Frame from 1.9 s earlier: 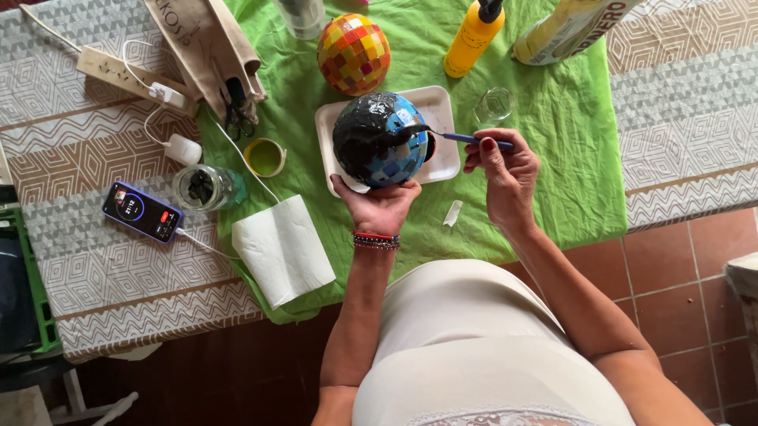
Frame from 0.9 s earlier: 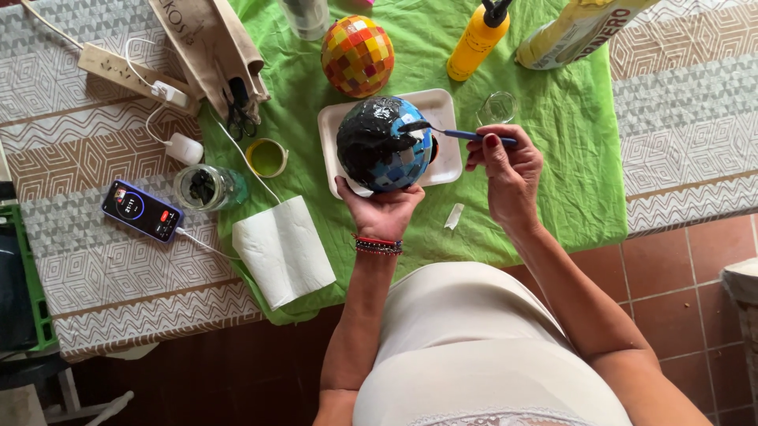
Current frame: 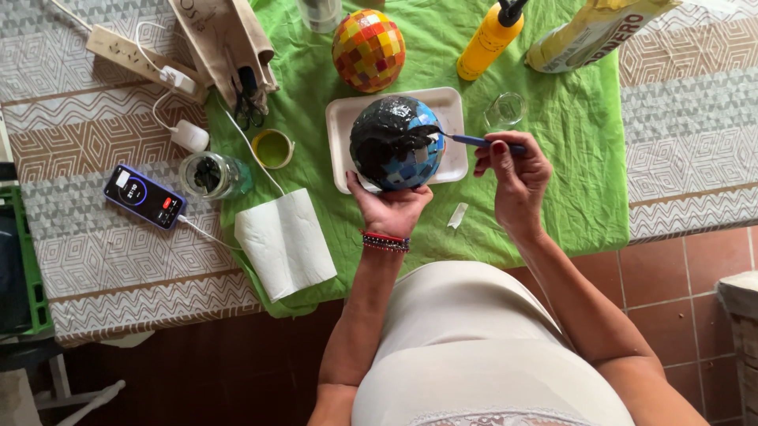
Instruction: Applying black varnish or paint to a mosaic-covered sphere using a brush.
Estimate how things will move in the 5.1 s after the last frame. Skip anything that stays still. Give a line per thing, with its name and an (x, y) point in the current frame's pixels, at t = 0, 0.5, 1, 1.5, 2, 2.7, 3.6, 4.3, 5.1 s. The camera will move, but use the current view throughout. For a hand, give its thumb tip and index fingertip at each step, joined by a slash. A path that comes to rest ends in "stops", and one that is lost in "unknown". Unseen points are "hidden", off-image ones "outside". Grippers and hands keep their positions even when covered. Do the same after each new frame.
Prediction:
blue-handled brush: (476, 141) (485, 147) (484, 128) (484, 131) (481, 142) (487, 159) (487, 152) (485, 146) (484, 158)
right hand: (499, 145)/(489, 141) (512, 145)/(501, 144) (510, 125)/(497, 123) (509, 129)/(497, 129) (505, 138)/(492, 137) (510, 152)/(498, 151) (513, 145)/(499, 146) (509, 145)/(497, 142) (507, 156)/(495, 153)

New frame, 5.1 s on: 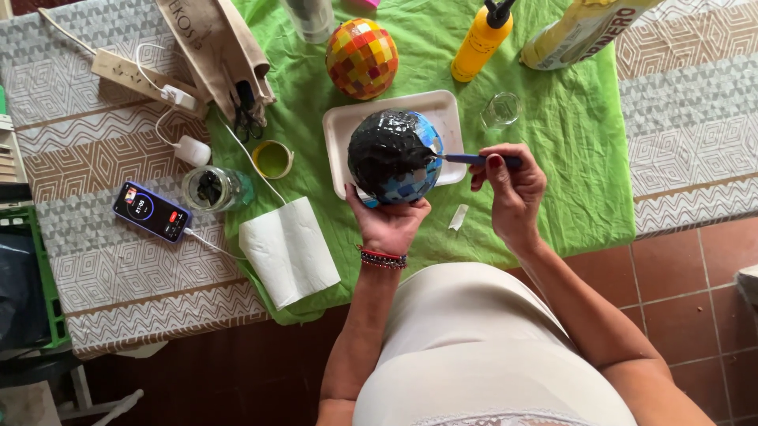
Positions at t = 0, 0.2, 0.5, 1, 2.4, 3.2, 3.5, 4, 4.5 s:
blue-handled brush: (474, 159) (473, 147) (470, 162) (466, 168) (465, 171) (456, 180) (460, 182) (446, 179) (446, 184)
right hand: (495, 155)/(485, 153) (495, 147)/(485, 144) (483, 166)/(477, 161) (479, 177)/(472, 169) (477, 181)/(471, 172) (469, 192)/(463, 181) (471, 191)/(465, 181) (455, 190)/(450, 180) (458, 195)/(451, 185)

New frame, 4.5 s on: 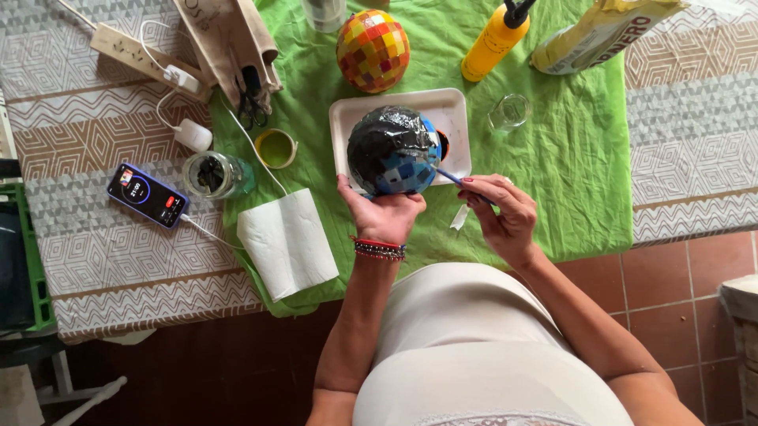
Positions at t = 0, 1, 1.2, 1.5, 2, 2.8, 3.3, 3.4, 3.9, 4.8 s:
blue mosaic sphere partly coated in black: (393, 150) (396, 153) (395, 151) (394, 150) (392, 148) (377, 149) (376, 157) stops
blue-handled brush: (457, 181) (466, 174) (473, 173) (472, 175) (472, 174) (468, 155) (453, 156) (452, 153) (467, 152) (495, 155)
left hand: (342, 172)/(378, 169) (340, 163)/(382, 159) (339, 163)/(381, 159) (339, 164)/(379, 160) (338, 163)/(379, 162) (322, 168)/(361, 165) (320, 174)/(360, 170) (321, 172)/(360, 169) (320, 171)/(360, 169) (327, 172)/(365, 167)
right hand: (469, 193)/(462, 183) (476, 180)/(472, 174) (482, 179)/(480, 173) (477, 181)/(475, 174) (480, 181)/(477, 175) (475, 156)/(472, 152) (455, 158)/(451, 153) (461, 154)/(455, 151) (487, 151)/(480, 150) (519, 153)/(512, 152)

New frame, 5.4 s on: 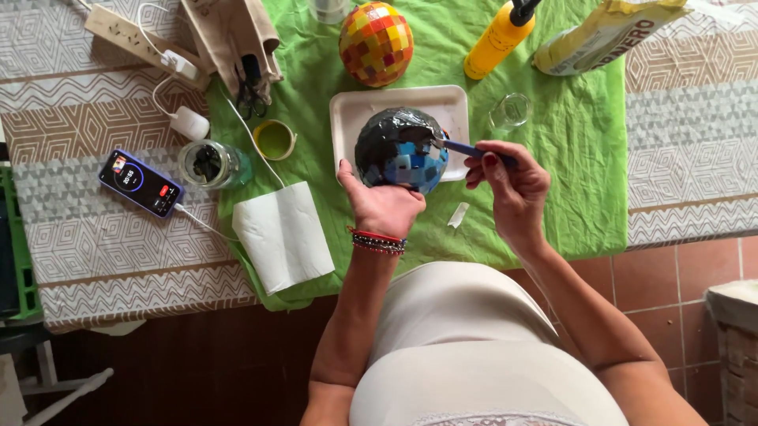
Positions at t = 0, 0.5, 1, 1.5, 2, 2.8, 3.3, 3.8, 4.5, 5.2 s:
blue-handled brush: (469, 150) (466, 162) (470, 169) (469, 170) (457, 172) (448, 174) (464, 170) (455, 166) (472, 160) (469, 166)
right hand: (490, 157)/(482, 148) (478, 170)/(471, 164) (483, 178)/(475, 171) (481, 180)/(472, 173) (471, 179)/(463, 171) (462, 184)/(454, 176) (476, 178)/(467, 170) (470, 178)/(462, 168) (491, 169)/(480, 161) (480, 177)/(473, 166)

